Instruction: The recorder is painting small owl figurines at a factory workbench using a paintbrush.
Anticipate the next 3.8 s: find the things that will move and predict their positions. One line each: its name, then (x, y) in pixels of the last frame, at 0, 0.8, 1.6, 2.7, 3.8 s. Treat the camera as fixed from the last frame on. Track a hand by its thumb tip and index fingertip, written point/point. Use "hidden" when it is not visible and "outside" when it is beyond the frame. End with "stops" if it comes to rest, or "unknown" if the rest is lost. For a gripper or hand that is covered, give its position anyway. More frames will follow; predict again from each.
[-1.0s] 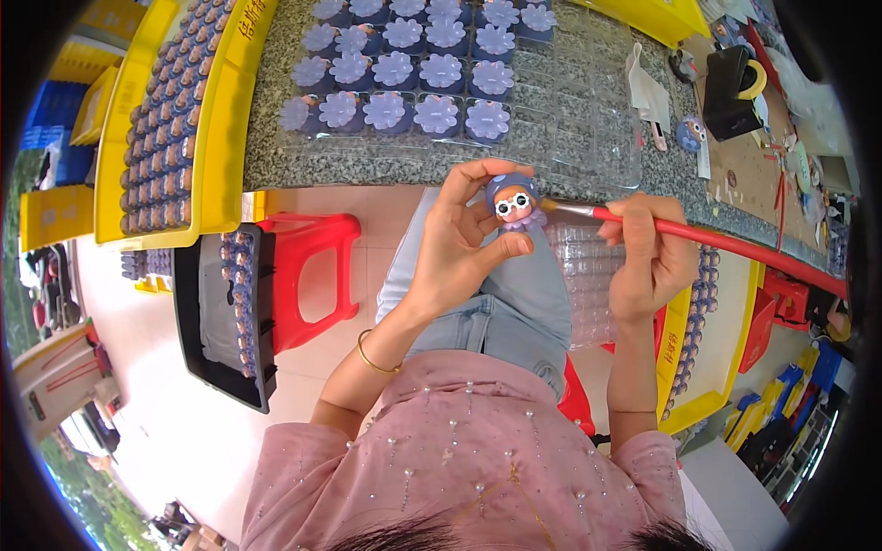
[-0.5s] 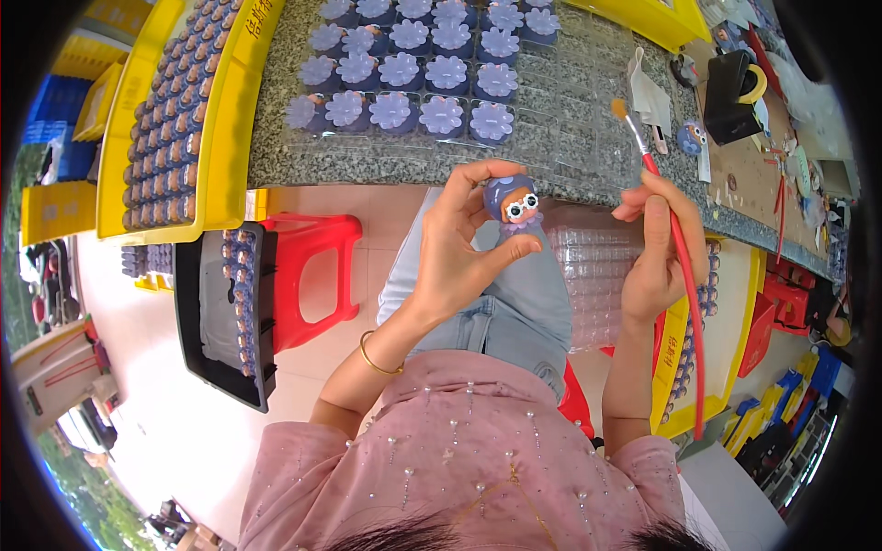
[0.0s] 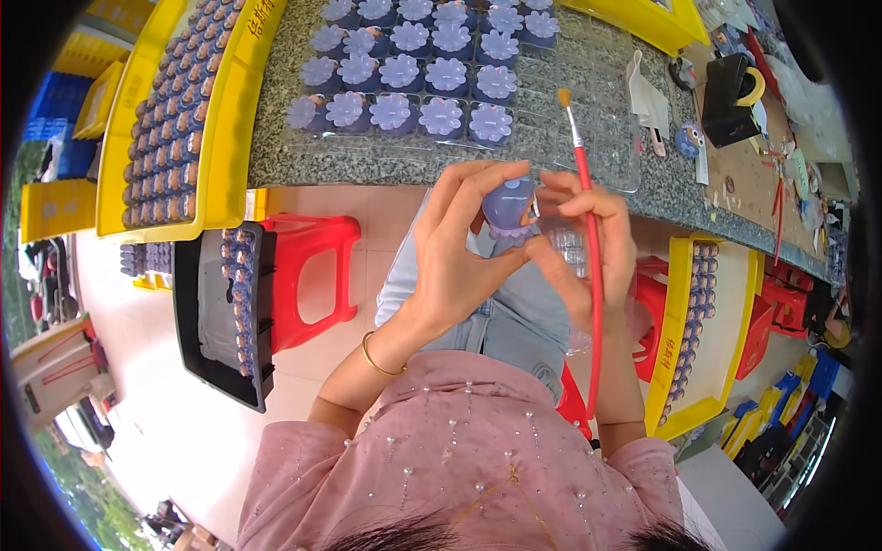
red-handled paintbrush: (594, 248) (642, 161) (687, 95) (634, 71) (711, 232)
purple owl figurine: (510, 209) (221, 140) hidden hidden hidden
purple owl figurine: (540, 29) (540, 29) (540, 29) (554, 15) (502, 194)
left hand: (536, 239)/(519, 167) (239, 154)/(215, 105) outside (296, 102)/(321, 69) (487, 154)/(527, 167)
right hand: (546, 232)/(574, 200) (606, 152)/(631, 145) (676, 97)/(685, 111) (557, 37)/(589, 32) (653, 183)/(637, 181)

